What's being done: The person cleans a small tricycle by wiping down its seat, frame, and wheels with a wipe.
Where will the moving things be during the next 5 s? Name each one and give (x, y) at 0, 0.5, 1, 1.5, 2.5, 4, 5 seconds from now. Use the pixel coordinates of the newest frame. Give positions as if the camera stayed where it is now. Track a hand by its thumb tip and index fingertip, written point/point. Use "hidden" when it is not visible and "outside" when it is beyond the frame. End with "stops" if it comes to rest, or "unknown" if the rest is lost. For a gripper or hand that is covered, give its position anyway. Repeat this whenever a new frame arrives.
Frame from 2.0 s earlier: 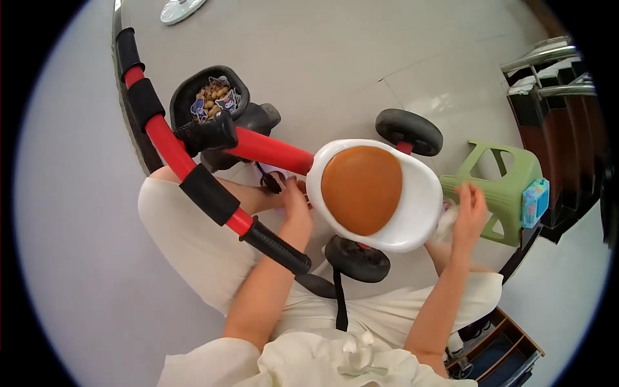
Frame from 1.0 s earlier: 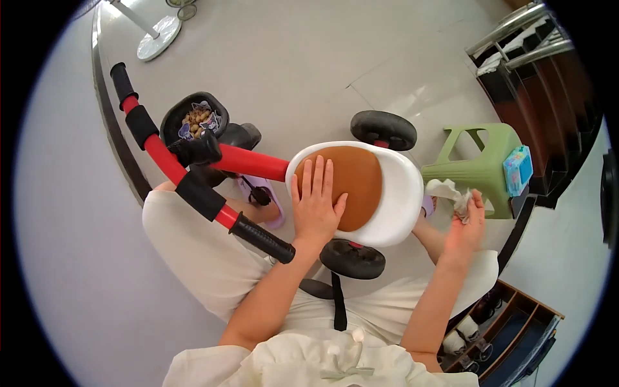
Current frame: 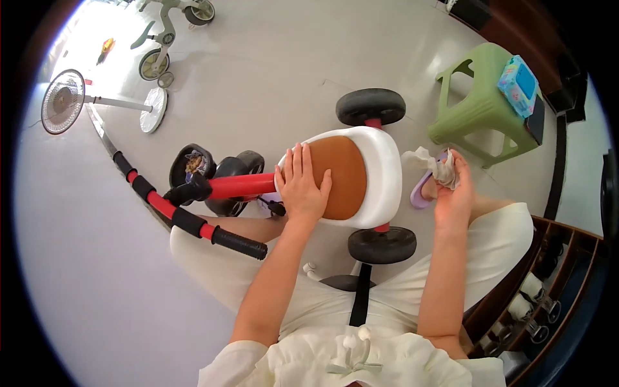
red tricycle with white and brown seat: (317, 180) (317, 180) (323, 178) (321, 179) (318, 179) (342, 175) (341, 173)
crumpled white wipe: (436, 166) (439, 168) (408, 177) (406, 176) (404, 174) (402, 172) (375, 168)
right hand: (460, 162)/(452, 153) (461, 162)/(455, 153) (403, 176)/(404, 160) (385, 146)/(384, 128) (384, 207)/(390, 179) (407, 173)/(408, 170) (375, 168)/(375, 168)

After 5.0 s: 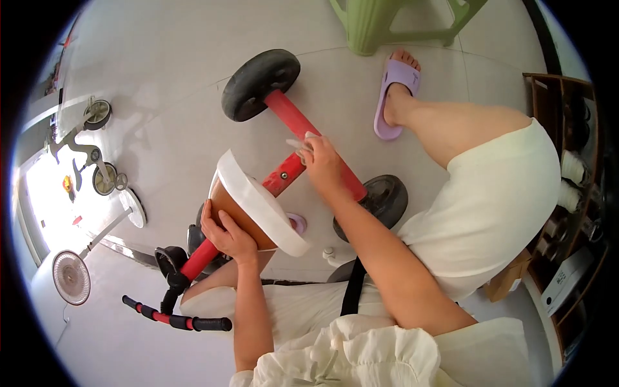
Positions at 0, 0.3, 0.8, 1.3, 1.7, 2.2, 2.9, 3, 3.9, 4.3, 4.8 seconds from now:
crumpled white wipe: (301, 149) (264, 170) (282, 154) (300, 138) (291, 168) (282, 185) hidden hidden (312, 144) (291, 182) (294, 160)
right hand: (300, 150)/(301, 148) (264, 184)/(262, 184) (263, 191)/(256, 193) (307, 159)/(302, 148) (295, 179)/(293, 169) (284, 187)/(288, 182) (266, 197)/(261, 196) (269, 199)/(262, 196) (311, 153)/(314, 153) (290, 181)/(294, 180) (273, 200)/(269, 201)

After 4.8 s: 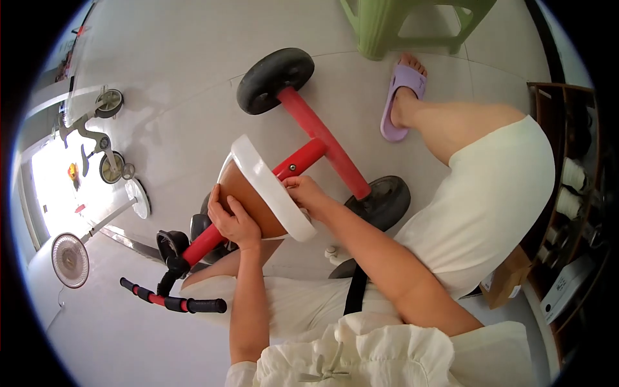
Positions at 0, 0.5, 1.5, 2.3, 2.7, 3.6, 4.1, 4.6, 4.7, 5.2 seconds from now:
crumpled white wipe: (301, 153) (305, 128) (300, 128) (322, 112) (284, 100) (292, 84) (282, 90) (284, 107) (290, 114) (288, 102)
right hand: (278, 190)/(274, 190) (313, 122)/(308, 122) (307, 147)/(305, 131) (327, 98)/(319, 107) (288, 117)/(286, 100) (288, 82)/(289, 82) (283, 114)/(278, 108) (303, 131)/(305, 129) (303, 138)/(305, 136) (292, 100)/(290, 96)

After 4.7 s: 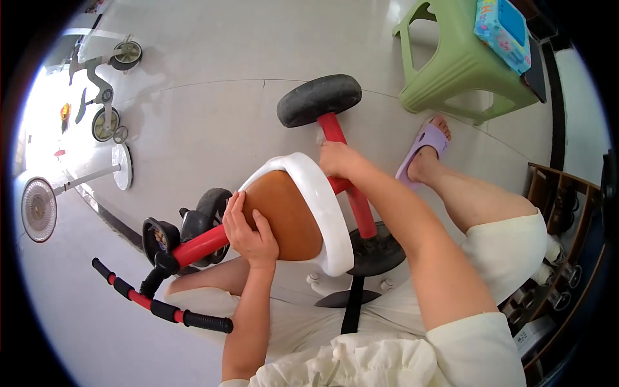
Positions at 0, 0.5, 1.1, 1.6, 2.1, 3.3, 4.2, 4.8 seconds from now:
crumpled white wipe: (320, 138) (331, 129) (332, 125) (334, 123) (336, 115) (329, 133) (319, 117) (358, 158)
right hand: (327, 166)/(327, 164) (336, 129)/(334, 125) (328, 133)/(340, 122) (330, 120)/(327, 126) (337, 106)/(325, 115) (332, 140)/(334, 127) (329, 146)/(329, 138) (362, 185)/(353, 173)

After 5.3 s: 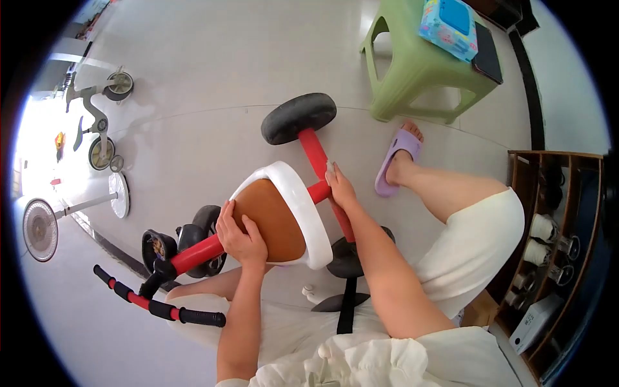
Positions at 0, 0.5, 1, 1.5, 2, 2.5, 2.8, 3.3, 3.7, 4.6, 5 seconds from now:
crumpled white wipe: (331, 170) (295, 131) (330, 180) (321, 169) (309, 169) (334, 146) (307, 184) (299, 168) (308, 145) (327, 197) (330, 194)
right hand: (328, 170)/(331, 161) (294, 140)/(301, 122) (329, 186)/(333, 174) (321, 167)/(323, 163) (306, 175)/(304, 171) (338, 154)/(338, 154) (331, 167)/(324, 175) (318, 145)/(306, 153) (312, 151)/(317, 137) (327, 196)/(333, 188) (323, 196)/(329, 186)

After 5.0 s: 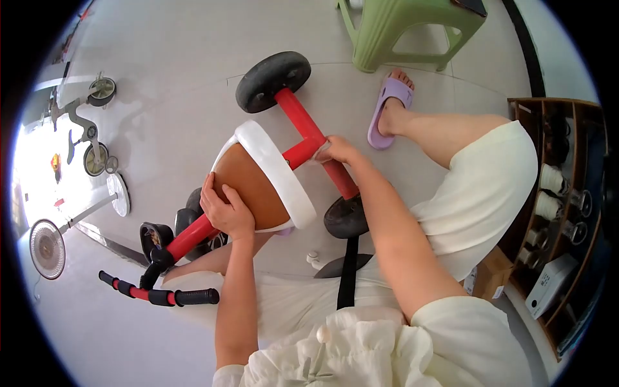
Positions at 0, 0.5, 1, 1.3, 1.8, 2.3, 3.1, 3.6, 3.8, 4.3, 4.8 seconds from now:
crumpled white wipe: (322, 153) (316, 151) (340, 156) (322, 155) (349, 191) (361, 166) (351, 181) (341, 184) (330, 170) (302, 134) (328, 177)
right hand: (314, 156)/(320, 145) (318, 153)/(324, 132) (327, 177)/(338, 154) (315, 158)/(322, 131) (344, 193)/(352, 182) (361, 158)/(362, 153) (346, 186)/(346, 186) (335, 182)/(343, 179) (340, 149)/(335, 165) (327, 106)/(305, 133) (337, 140)/(327, 170)

